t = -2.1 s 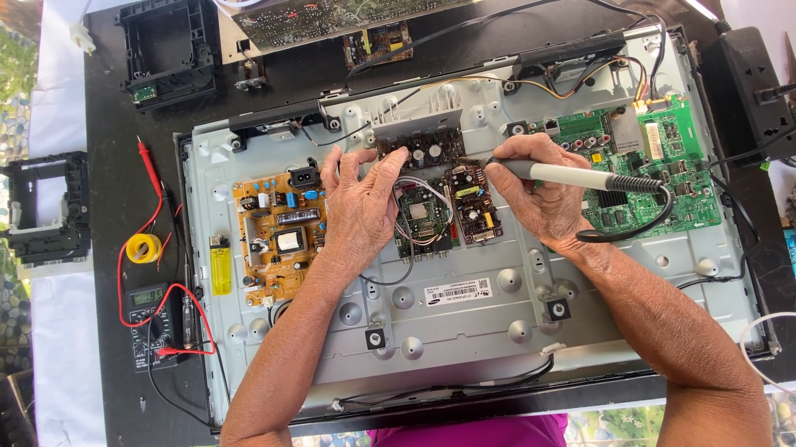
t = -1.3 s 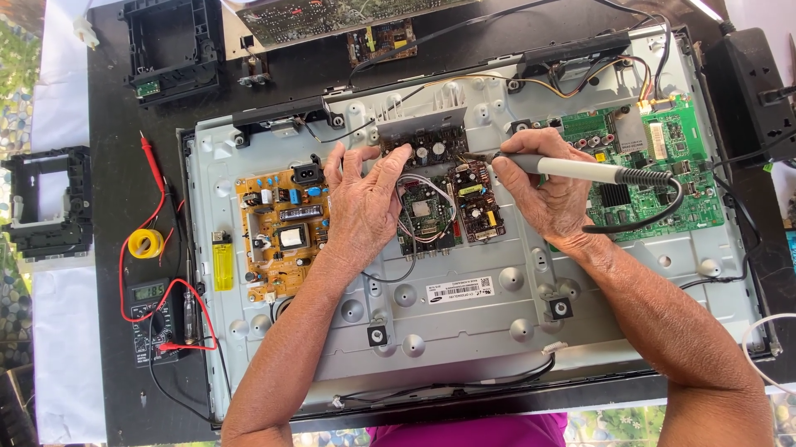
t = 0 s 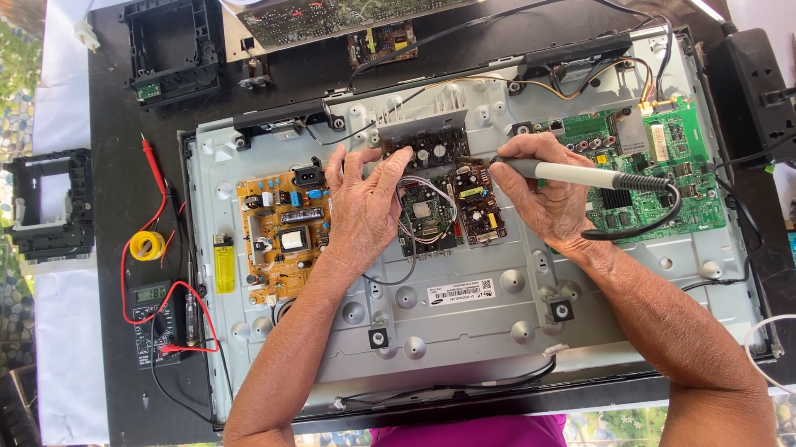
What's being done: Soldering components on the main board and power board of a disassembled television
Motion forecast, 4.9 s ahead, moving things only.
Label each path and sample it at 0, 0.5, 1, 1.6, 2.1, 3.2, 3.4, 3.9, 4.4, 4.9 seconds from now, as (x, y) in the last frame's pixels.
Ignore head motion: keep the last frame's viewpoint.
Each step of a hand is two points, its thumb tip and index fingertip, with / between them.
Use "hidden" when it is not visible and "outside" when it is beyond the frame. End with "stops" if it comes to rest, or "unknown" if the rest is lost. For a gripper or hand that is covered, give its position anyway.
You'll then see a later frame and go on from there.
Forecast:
white and grey soldering iron: (563, 173) (563, 172) (565, 173) (559, 171) (569, 165) (563, 179) (547, 194) (558, 182) (558, 186) (552, 182)
left hand: (384, 194)/(407, 148) (385, 192)/(406, 148) (385, 194)/(405, 148) (386, 187)/(404, 152) (391, 174)/(402, 152) (386, 190)/(408, 151) (387, 190)/(408, 150) (389, 188)/(408, 150) (395, 187)/(407, 151) (396, 188)/(408, 152)

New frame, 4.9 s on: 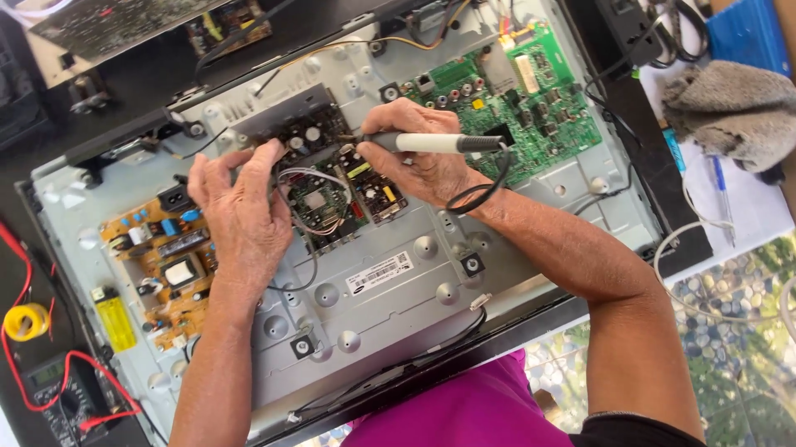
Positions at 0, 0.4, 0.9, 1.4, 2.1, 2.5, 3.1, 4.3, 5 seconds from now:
white and grey soldering iron: (420, 143) (429, 137) (430, 129) (430, 129) (448, 106) (442, 108) (442, 108) (451, 88) (458, 77)
left hand: (278, 186)/(272, 145) (273, 188)/(269, 146) (269, 194)/(268, 144) (266, 192)/(268, 144) (268, 192)/(270, 145) (267, 190)/(270, 146) (257, 180)/(265, 147) (256, 183)/(267, 148) (268, 192)/(270, 144)
right hand: (360, 138)/(363, 125) (361, 137)/(366, 126) (360, 134)/(369, 127) (361, 135)/(372, 126) (373, 113)/(383, 111) (371, 117)/(378, 115) (372, 119)/(378, 116) (376, 117)/(376, 101) (384, 109)/(394, 107)

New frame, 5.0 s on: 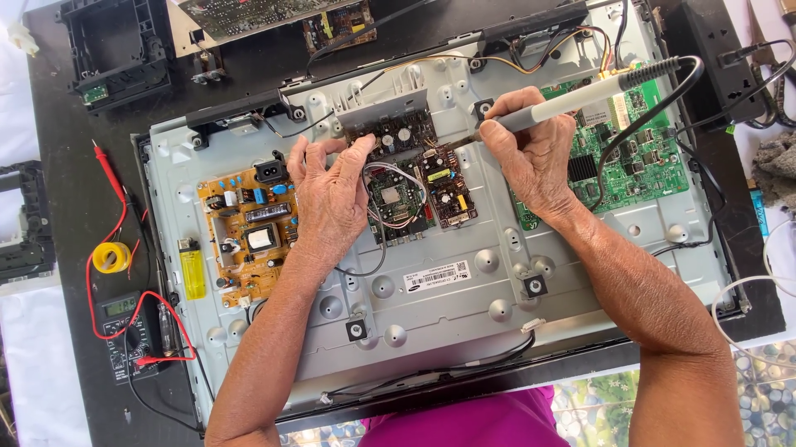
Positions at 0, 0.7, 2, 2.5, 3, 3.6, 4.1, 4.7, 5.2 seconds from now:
right hand: (485, 122)/(493, 122) (483, 121)/(490, 122) (481, 134)/(487, 133) (493, 127)/(500, 129) (484, 138)/(490, 136) (495, 130)/(501, 130) (493, 124)/(499, 123) stops

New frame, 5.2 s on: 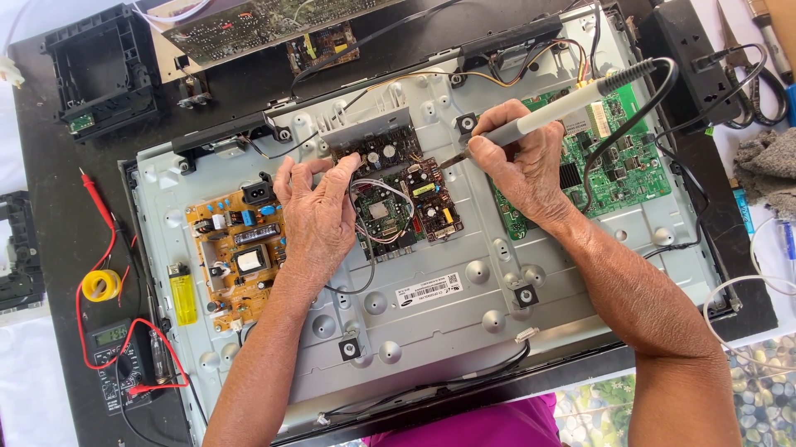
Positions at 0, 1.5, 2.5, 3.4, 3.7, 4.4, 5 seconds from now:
white and grey soldering iron: (547, 114) (544, 108) (539, 107) (534, 106) (524, 120) (542, 112) (513, 152)
right hand: (473, 137)/(481, 136) (475, 149)/(480, 148) (473, 155)/(479, 155) (476, 161)/(479, 161) (466, 171)/(469, 170) (474, 173)/(481, 173) (462, 198)/(469, 197)

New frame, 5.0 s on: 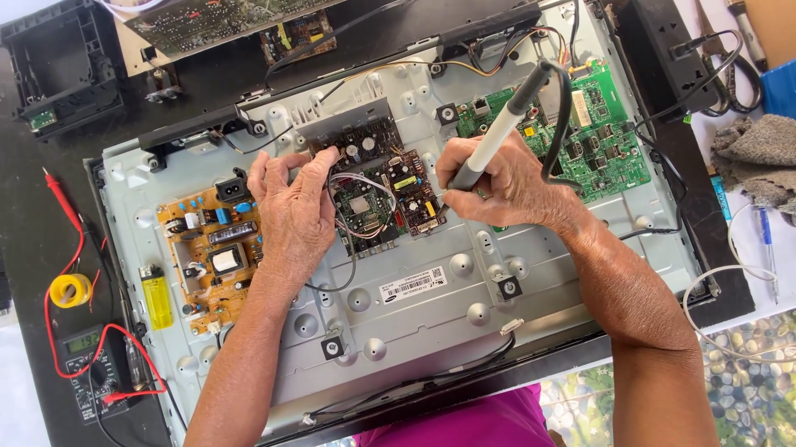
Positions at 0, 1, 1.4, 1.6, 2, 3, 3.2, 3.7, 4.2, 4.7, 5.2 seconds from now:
white and grey soldering iron: (491, 142) (485, 176) (486, 197) (484, 197) (500, 179) (506, 176) (505, 173) (511, 164) (530, 154) (526, 149) (501, 171)
right hand: (441, 191)/(448, 189) (435, 218)/(440, 211) (434, 228)/(435, 223) (430, 224)/(431, 218) (437, 206)/(440, 204) (440, 197)/(442, 200) (440, 197)/(441, 197) (439, 189)/(438, 185) (441, 188)/(443, 185) (441, 174)/(442, 169) (431, 182)/(430, 177)

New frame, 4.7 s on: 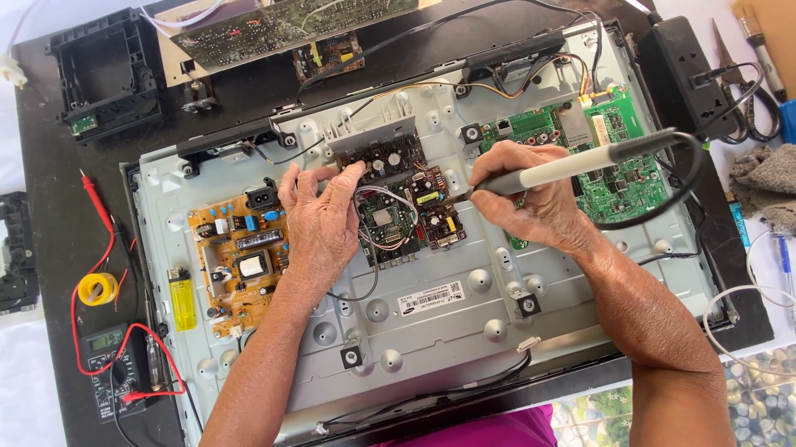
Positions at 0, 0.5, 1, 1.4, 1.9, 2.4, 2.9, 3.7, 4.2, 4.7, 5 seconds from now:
white and grey soldering iron: (553, 170) (527, 189) (521, 192) (523, 201) (517, 229) (523, 229) (514, 231) (509, 225) (534, 200) (756, 91) (746, 156)
right hand: (469, 190)/(469, 186) (458, 198)/(458, 193) (452, 202)/(450, 197) (451, 207)/(449, 203) (449, 221)/(446, 220) (450, 224)/(448, 224) (451, 228)/(445, 229) (444, 228)/(440, 227) (453, 223)/(455, 218) (665, 96)/(629, 83) (639, 156)/(648, 138)

